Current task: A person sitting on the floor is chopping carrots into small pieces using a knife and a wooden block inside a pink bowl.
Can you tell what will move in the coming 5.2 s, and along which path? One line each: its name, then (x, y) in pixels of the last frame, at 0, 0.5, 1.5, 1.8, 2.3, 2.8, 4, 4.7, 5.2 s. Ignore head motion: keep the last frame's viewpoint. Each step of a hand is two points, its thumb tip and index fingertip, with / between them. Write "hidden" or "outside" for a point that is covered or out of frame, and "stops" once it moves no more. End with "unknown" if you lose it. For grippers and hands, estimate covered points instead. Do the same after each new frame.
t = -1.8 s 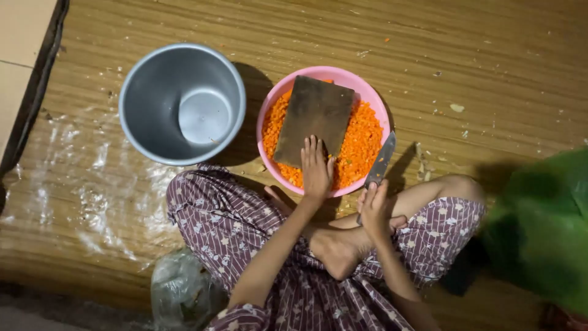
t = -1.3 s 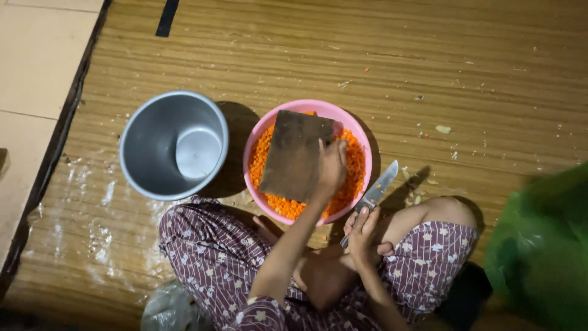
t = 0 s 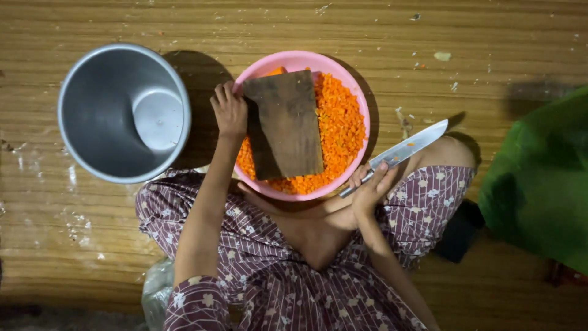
kitchen knife: (397, 154) (376, 152) (282, 166) (282, 160) (279, 157) (257, 152) (271, 157) (262, 157) (265, 159)
carrot piece: hidden (245, 124) (272, 172) (272, 166) (269, 160) (266, 165) (272, 166) (259, 165) (260, 164)
left hand: (239, 100)/(237, 97) (241, 134)/(230, 124) (266, 173)/(268, 163) (278, 166)/(274, 159) (269, 158)/(273, 165) (268, 166)/(269, 162) (272, 169)/(270, 166) stops
right hand: (385, 167)/(385, 153) (364, 167)/(370, 153) (290, 188)/(293, 173) (290, 183)/(293, 171) (292, 179)/(291, 167) (272, 178)/(275, 164) (284, 177)/(288, 165) (278, 184)/(285, 168) (277, 183)/(284, 169)

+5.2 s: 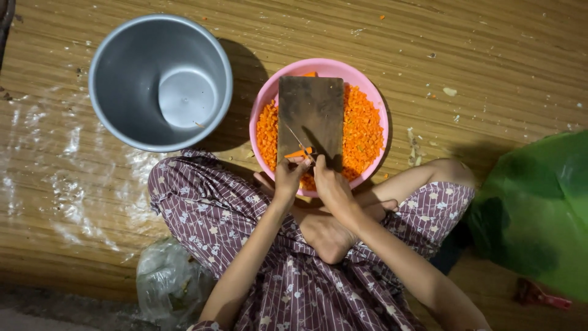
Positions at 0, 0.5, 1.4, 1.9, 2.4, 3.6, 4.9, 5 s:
kitchen knife: (304, 149) (306, 153) (351, 145) (314, 173) (303, 158) (315, 153) (338, 153) (339, 146)
carrot piece: (299, 153) (304, 157) (324, 151) (307, 166) (304, 172) (302, 160) (309, 150) (308, 153)
left hand: (310, 158)/(303, 156) (305, 156)/(298, 154) (330, 159)/(318, 148) (294, 165)/(294, 173) (304, 173)/(310, 187) (301, 169)/(298, 177) (313, 152)/(311, 140) (313, 157)/(310, 143)
right hand: (313, 173)/(320, 162) (314, 176)/(320, 164) (352, 162)/(356, 157) (321, 185)/(320, 173) (314, 180)/(311, 174) (327, 170)/(330, 165) (341, 170)/(343, 165) (340, 170)/(343, 163)

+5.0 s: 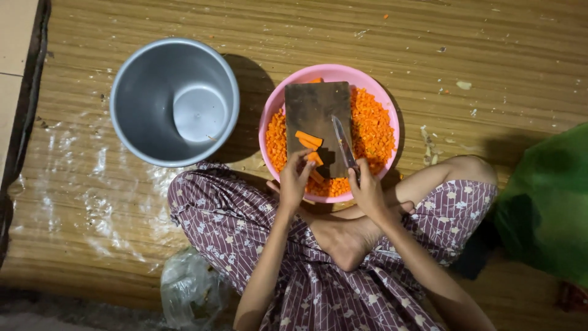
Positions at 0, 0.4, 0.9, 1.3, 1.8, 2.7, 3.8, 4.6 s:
kitchen knife: (345, 149) (338, 158) (338, 163) (322, 162) (326, 157) (316, 150) (361, 148) (310, 170)
carrot piece: (313, 158) (322, 166) (318, 166) (321, 170) (319, 162) (321, 161) (334, 160) (294, 170)
left hand: (318, 162)/(314, 148) (317, 166)/(321, 153) (316, 169)/(325, 158) (323, 164)/(325, 169) (327, 158)/(319, 159) (326, 155)/(322, 155) (331, 160)/(331, 156) (296, 173)/(290, 167)
right hand: (348, 173)/(350, 166) (336, 179)/(339, 169) (342, 185)/(344, 174) (337, 184)/(334, 173) (345, 182)/(337, 171) (334, 173)/(331, 166) (366, 164)/(366, 153) (327, 188)/(322, 174)

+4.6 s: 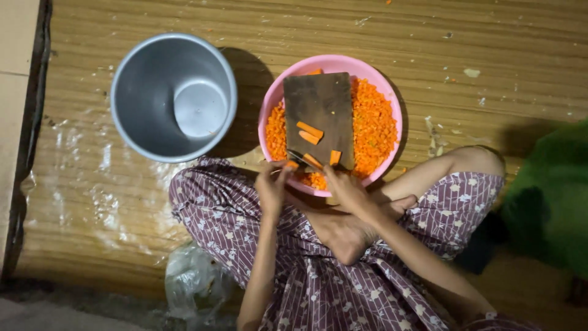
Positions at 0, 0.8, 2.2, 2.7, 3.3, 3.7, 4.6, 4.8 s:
kitchen knife: (309, 164) (295, 147) (304, 151) (308, 148) (378, 139) (351, 157) (305, 148) (301, 147)
carrot piece: (291, 165) (307, 162) hidden (311, 166) (332, 151) (298, 146) (307, 160) (306, 160)
left hand: (293, 168)/(287, 161) (301, 164)/(299, 158) (304, 168)/(305, 167) (306, 168)/(303, 166) (327, 153)/(327, 146) (307, 149)/(295, 142) (298, 156)/(298, 150) (298, 154)/(299, 150)
right hand: (326, 183)/(321, 168) (311, 173)/(310, 168) (317, 178)/(318, 166) (313, 173)/(321, 165) (371, 164)/(380, 154) (347, 176)/(351, 163) (318, 174)/(316, 169) (314, 173)/(312, 171)

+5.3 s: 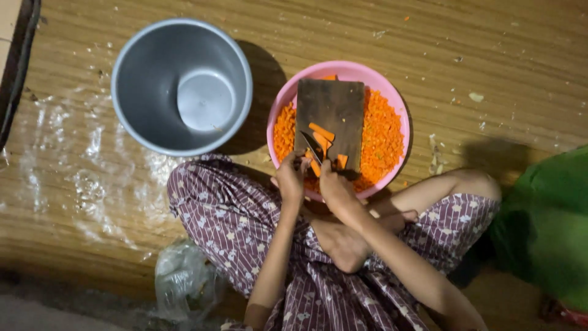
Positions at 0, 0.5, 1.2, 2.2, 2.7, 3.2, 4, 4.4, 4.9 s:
kitchen knife: (313, 151) (313, 152) (347, 149) (321, 152) (315, 150) (304, 145) (301, 145) (312, 151) (302, 150)
carrot piece: (313, 165) (311, 162) (319, 173) (326, 174) (308, 171) (296, 166) stops
left hand: (306, 157)/(303, 151) (308, 160)/(307, 156) (332, 161)/(304, 153) (311, 174)/(306, 169) (309, 172)/(303, 169) (303, 171)/(303, 169) (304, 167)/(303, 164) (305, 173)/(302, 162) (302, 174)/(301, 170)
right hand: (324, 182)/(319, 181) (323, 183)/(320, 179) (344, 177)/(354, 165) (336, 184)/(331, 167) (319, 177)/(325, 167) (318, 174)/(315, 171) (310, 157)/(312, 170) (317, 173)/(322, 169) (319, 183)/(317, 164)

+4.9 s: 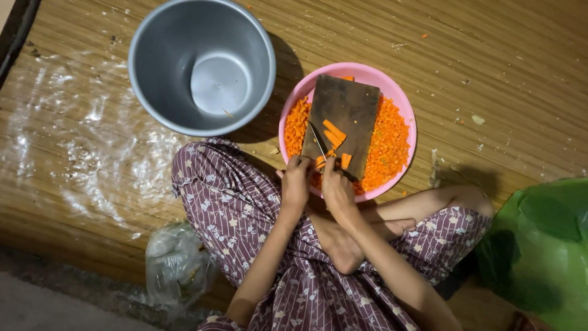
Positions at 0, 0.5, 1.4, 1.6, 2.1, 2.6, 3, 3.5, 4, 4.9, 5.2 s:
kitchen knife: (320, 145) (316, 147) (318, 149) (316, 147) (316, 146) (394, 163) (353, 158) (349, 155) (338, 151) (329, 148) (334, 150)
carrot piece: (321, 161) (317, 162) (318, 159) (317, 160) (315, 159) (334, 156) (353, 152) stops
short carrot slice: (345, 161) (345, 161) (345, 161) (345, 161) (345, 161) (344, 155) (315, 153) (326, 161) stops
left hand: (312, 171)/(310, 166) (312, 169)/(313, 166) (311, 166)/(308, 161) (310, 167)/(310, 164) (310, 165)/(309, 162) (354, 164)/(348, 155) (333, 150)/(326, 140) (338, 161)/(332, 159) (331, 162)/(328, 162) (326, 159)/(326, 158) (325, 160)/(323, 156)
right hand: (332, 180)/(332, 161) (326, 176)/(327, 164) (331, 184)/(328, 168) (328, 178)/(326, 167) (324, 177)/(322, 167) (386, 188)/(389, 180) (361, 176)/(352, 180) (352, 177)/(354, 170) (345, 186)/(341, 177) (334, 180)/(338, 171) (337, 176)/(344, 169)

